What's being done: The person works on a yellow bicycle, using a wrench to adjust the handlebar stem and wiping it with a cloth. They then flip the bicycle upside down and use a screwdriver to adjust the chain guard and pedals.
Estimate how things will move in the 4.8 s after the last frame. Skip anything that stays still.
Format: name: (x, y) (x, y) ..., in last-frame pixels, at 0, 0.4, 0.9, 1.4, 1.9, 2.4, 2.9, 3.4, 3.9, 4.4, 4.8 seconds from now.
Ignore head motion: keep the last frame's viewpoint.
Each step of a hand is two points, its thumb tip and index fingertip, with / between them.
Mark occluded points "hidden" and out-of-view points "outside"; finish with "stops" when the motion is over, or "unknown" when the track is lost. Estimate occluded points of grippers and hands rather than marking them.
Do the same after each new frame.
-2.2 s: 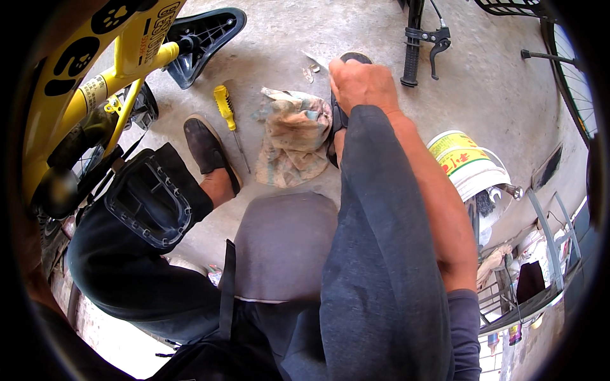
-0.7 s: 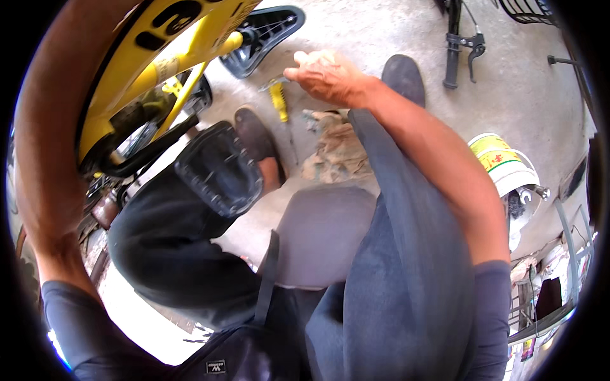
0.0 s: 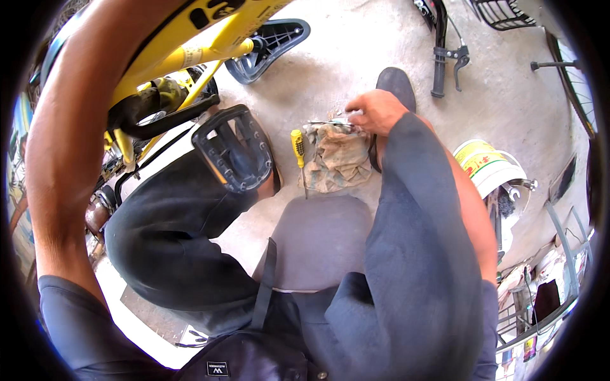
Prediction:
yellow children's bicycle: (172, 62) (199, 45) (95, 121) (151, 67) (83, 156) (53, 231) (49, 259) (68, 197) (108, 118) (101, 116) (58, 119)
left hand: (353, 1)/outside outside (76, 178)/(56, 150) (124, 208)/(110, 197) (49, 199)/(43, 156) unknown
right hand: (356, 119)/(349, 108) (465, 125)/(460, 120) unknown

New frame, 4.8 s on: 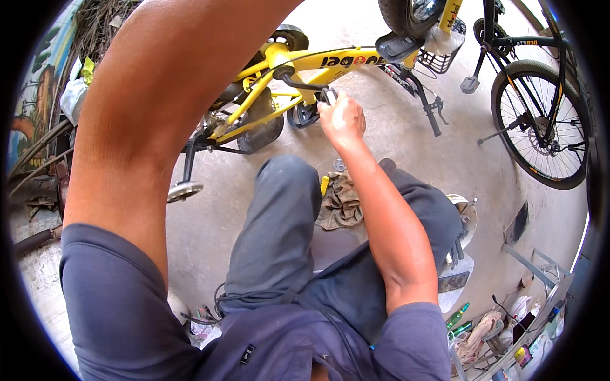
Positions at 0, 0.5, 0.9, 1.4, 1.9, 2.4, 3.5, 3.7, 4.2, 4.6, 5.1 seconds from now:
yellow children's bicycle: (291, 69) (297, 71) (299, 93) (310, 84) (309, 84) (309, 82) (304, 81) (304, 82) (278, 73) (249, 63) (271, 59)
left hand: (513, 29)/(488, 18) (495, 13)/(467, 3) (465, 17)/(433, 1) (194, 178)/(190, 178) (209, 184)/(209, 180) (212, 180)/(212, 184) (212, 158)/(224, 169) (220, 160)/(228, 171) (245, 188)/(252, 195) (246, 181)/(255, 187) (269, 158)/(288, 160)
right hand: (322, 105)/(334, 104) (332, 107)/(343, 104) (344, 116)/(355, 112) (351, 111)/(365, 108) (367, 72)/(385, 71) (409, 36)/(436, 34) (436, 8)/(449, 6) (449, 6)/(461, 7) outside outside (336, 74)/(340, 71)

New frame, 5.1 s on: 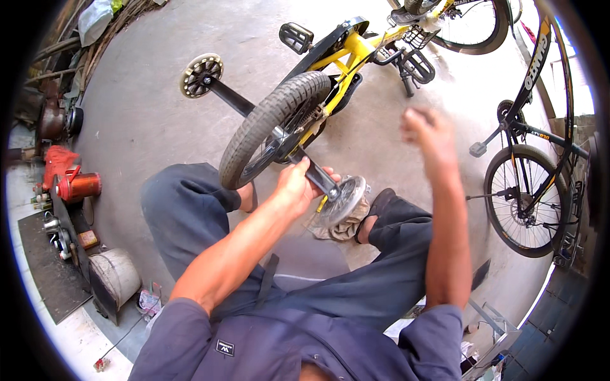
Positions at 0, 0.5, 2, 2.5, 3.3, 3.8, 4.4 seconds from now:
yellow children's bicycle: (343, 65) (343, 74) (392, 108) (443, 120) (449, 116) (455, 105) (456, 100)
left hand: (304, 156)/(319, 164) (245, 177)/(237, 168) (344, 162)/(332, 147) (444, 176)/(435, 170) (481, 172)/(471, 174) (419, 83)/(408, 81) outside
right hand: (409, 112)/(406, 108) (331, 197)/(347, 183) (417, 206)/(414, 202) (487, 196)/(483, 194) (508, 191)/(514, 188) (468, 182)/(483, 179) (462, 197)/(477, 193)

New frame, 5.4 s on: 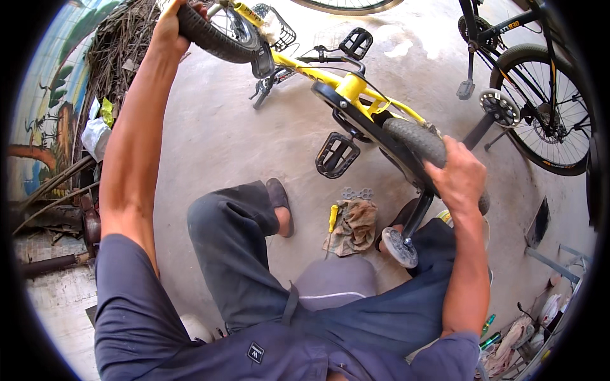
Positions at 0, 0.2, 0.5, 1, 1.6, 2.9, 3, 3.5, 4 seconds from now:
yellow children's bicycle: (351, 95) (343, 114) (343, 135) (349, 114) (352, 123) (326, 119) (326, 120) (326, 118) (329, 114)
left hand: outside/(196, 2) (164, 32)/(171, 35) (134, 66)/(145, 70) (146, 37)/(158, 44) (152, 41)/(163, 47) (193, 120)/(188, 110) (199, 128)/(191, 117) (195, 128)/(190, 121) (269, 155)/(267, 145)
right hand: (432, 162)/(447, 142) (422, 164)/(434, 147) (419, 166)/(427, 147) (471, 187)/(470, 196) (440, 170)/(441, 175) (439, 105)/(452, 104) (439, 105)/(452, 108) (435, 109)/(444, 106) (415, 117)/(422, 111)

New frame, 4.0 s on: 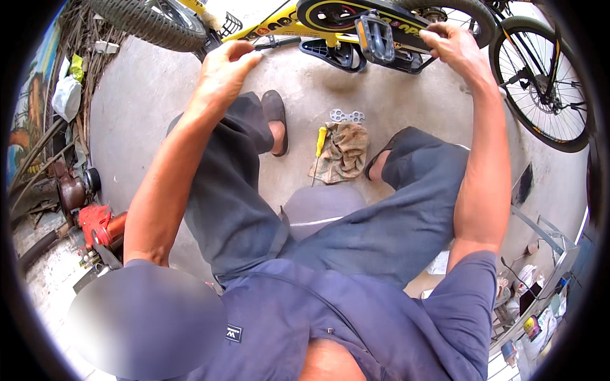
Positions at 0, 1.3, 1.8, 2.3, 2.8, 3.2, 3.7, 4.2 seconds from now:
yellow children's bicycle: (329, 21) (302, 8) (327, 17) (330, 16) (332, 18) (329, 16) (340, 21) (352, 25)
yellow-handled screwdriver: (319, 149) (319, 163) (311, 145) (345, 106) (358, 118) (353, 104) (340, 60) (344, 43)
left hand: (260, 53)/(257, 48) outside outside/(294, 4) (359, 29)/(345, 38) (382, 54)/(379, 58) (373, 46)/(362, 48) (279, 10)/(271, 17) (280, 20)/(280, 25)
right hand: (423, 34)/(428, 33) (324, 148)/(325, 147) (316, 149)/(319, 142) (344, 114)/(358, 109) (359, 128)/(367, 121) (359, 112)/(365, 107) (347, 64)/(358, 66) (347, 44)/(355, 51)

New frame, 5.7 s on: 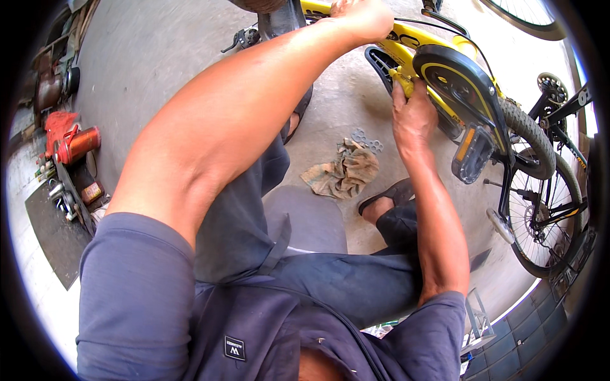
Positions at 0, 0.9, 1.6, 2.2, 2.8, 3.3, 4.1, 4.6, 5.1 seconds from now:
yellow-handled screwdriver: (405, 84) (407, 85) (409, 86) (437, 127) (442, 120) (440, 119) (425, 109) stops
left hand: (377, 23)/(373, 25) (379, 20)/(376, 19) (378, 20)/(374, 20) (392, 21)/(392, 17) (421, 35)/(410, 33) (419, 34)/(413, 36) (423, 34)/(413, 38) (421, 36)/(416, 39) (418, 34)/(414, 36)
right hand: (396, 82)/(412, 78) (398, 85)/(416, 81) (404, 88)/(415, 80) (432, 123)/(438, 122) (442, 117)/(442, 121) (438, 114)/(436, 119) (418, 109)/(436, 102) (427, 103)/(445, 104) (418, 110)/(432, 109)

